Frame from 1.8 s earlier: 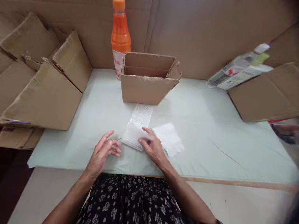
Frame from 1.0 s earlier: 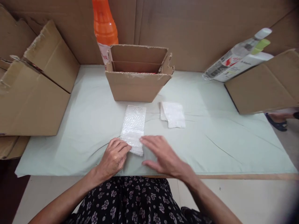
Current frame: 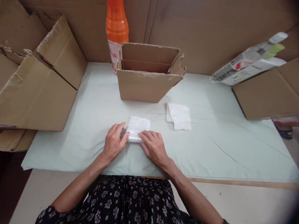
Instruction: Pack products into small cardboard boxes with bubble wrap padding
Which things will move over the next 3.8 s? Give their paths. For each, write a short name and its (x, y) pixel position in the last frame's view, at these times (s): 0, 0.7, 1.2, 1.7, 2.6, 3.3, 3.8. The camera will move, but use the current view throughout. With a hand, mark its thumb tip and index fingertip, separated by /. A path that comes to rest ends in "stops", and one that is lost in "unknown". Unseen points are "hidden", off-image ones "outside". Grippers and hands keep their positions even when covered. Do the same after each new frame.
small cardboard box with red and beige snack packets: (148, 74) (148, 74) (147, 84) (140, 89) (119, 113) (225, 128) outside
bubble wrap strip: (137, 129) (150, 128) (192, 44) (132, 105) (120, 126) (120, 126) hidden
left hand: (126, 133)/(126, 125) (134, 123)/(133, 110) (126, 98)/(134, 98) (118, 110)/(128, 102) (99, 138)/(92, 130) (178, 142)/(173, 128) unknown
right hand: (141, 142)/(138, 134) (155, 132)/(153, 130) (199, 59)/(198, 57) (142, 100)/(142, 105) (145, 131)/(144, 127) (237, 161)/(233, 159) outside

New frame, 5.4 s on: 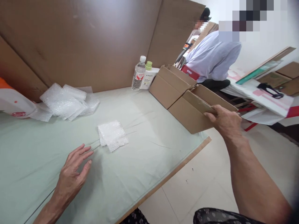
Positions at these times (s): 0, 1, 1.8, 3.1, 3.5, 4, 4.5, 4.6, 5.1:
small cardboard box with red and beige snack packets: (199, 110) (193, 109) (168, 121) stops
small cardboard box with purple tissue packs: outside outside outside (15, 190) (26, 154) (34, 149) (50, 109) stops
bubble wrap sheet: hidden hidden hidden hidden hidden (63, 96) (103, 120) (100, 147) (70, 197)
left hand: (91, 160)/(94, 153) (71, 172)/(75, 164) (101, 134)/(104, 125) unknown
right hand: (205, 112)/(209, 107) (185, 96)/(193, 83) (109, 127)/(107, 124) (72, 176)/(71, 168) (73, 147)/(71, 144) (60, 89)/(62, 88) (110, 112)/(118, 115) (108, 138)/(114, 141) (96, 166)/(100, 160)

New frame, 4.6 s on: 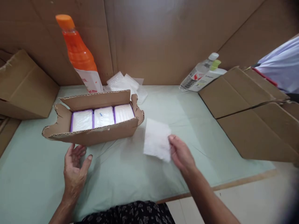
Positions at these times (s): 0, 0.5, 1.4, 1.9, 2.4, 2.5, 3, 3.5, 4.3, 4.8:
small cardboard box with purple tissue packs: (97, 121) (97, 121) (97, 121) (97, 121) (97, 121) (97, 121) (121, 100) (126, 110) stops
bubble wrap sheet: (157, 140) (130, 170) (129, 168) (120, 165) (123, 152) (124, 152) (122, 152) (122, 152) (124, 93) (125, 101)
left hand: (91, 153)/(75, 142) (84, 151)/(69, 138) (114, 162)/(115, 150) (99, 158)/(100, 156) (110, 156)/(114, 155) (109, 156)/(113, 155) (104, 118)/(98, 106) (97, 152)/(94, 149) (95, 90)/(98, 86) (94, 96)/(93, 93)
right hand: (167, 135)/(167, 138) (155, 155)/(153, 151) (140, 147)/(133, 130) (138, 150)/(137, 145) (125, 157)/(119, 150) (137, 154)/(132, 146) (140, 117)/(143, 106) (144, 142)/(147, 137) (150, 89)/(151, 89) (153, 91)/(155, 91)

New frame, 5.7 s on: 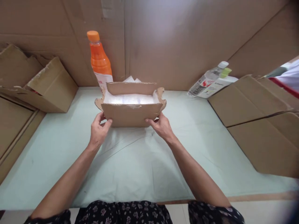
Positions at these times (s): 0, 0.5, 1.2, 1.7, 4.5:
small cardboard box with purple tissue packs: (131, 106) (216, 134) (228, 106) (227, 102) (227, 102)
left hand: (112, 120)/(108, 113) (173, 125)/(179, 118) (201, 124)/(204, 112) (203, 136)/(206, 127) (110, 128)/(106, 124)
right hand: (148, 119)/(152, 114) (216, 157)/(223, 155) (214, 135)/(223, 128) (217, 135)/(220, 127) unknown

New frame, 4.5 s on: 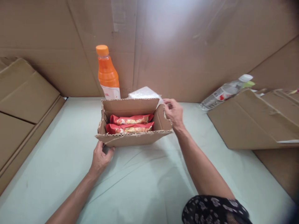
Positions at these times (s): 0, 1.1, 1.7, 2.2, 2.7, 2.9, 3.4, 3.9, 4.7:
small cardboard box with red snack packets: (133, 124) (139, 117) (139, 112) stops
long bubble wrap strip: hidden (177, 169) (168, 169) (169, 173) (164, 167) (164, 176) (132, 183) (131, 175) (128, 174)
left hand: (113, 146)/(110, 142) (120, 137)/(117, 130) (119, 171)/(121, 160) (121, 130)/(114, 116) (154, 211)/(163, 203) (157, 214)/(160, 216) (131, 197)/(129, 173) (121, 184)/(122, 162) (120, 201)/(123, 187)

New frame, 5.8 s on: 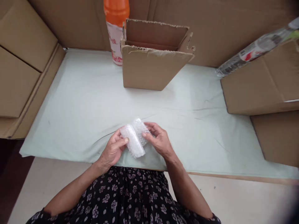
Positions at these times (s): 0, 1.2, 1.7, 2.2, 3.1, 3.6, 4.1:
small cardboard box with red snack packets: (154, 56) (154, 56) (152, 68) (143, 91) (142, 84) (141, 93) outside
long bubble wrap strip: (135, 137) (153, 124) (184, 122) (148, 93) (136, 100) (136, 100) hidden
left hand: (130, 137)/(131, 127) (136, 94)/(139, 78) (132, 80)/(142, 81) (119, 110)/(126, 108) unknown
right hand: (143, 133)/(143, 126) (163, 123)/(161, 122) (199, 120)/(199, 118) (161, 84)/(154, 81) (183, 90)/(174, 83) (167, 113)/(169, 104) (277, 182)/(278, 179)

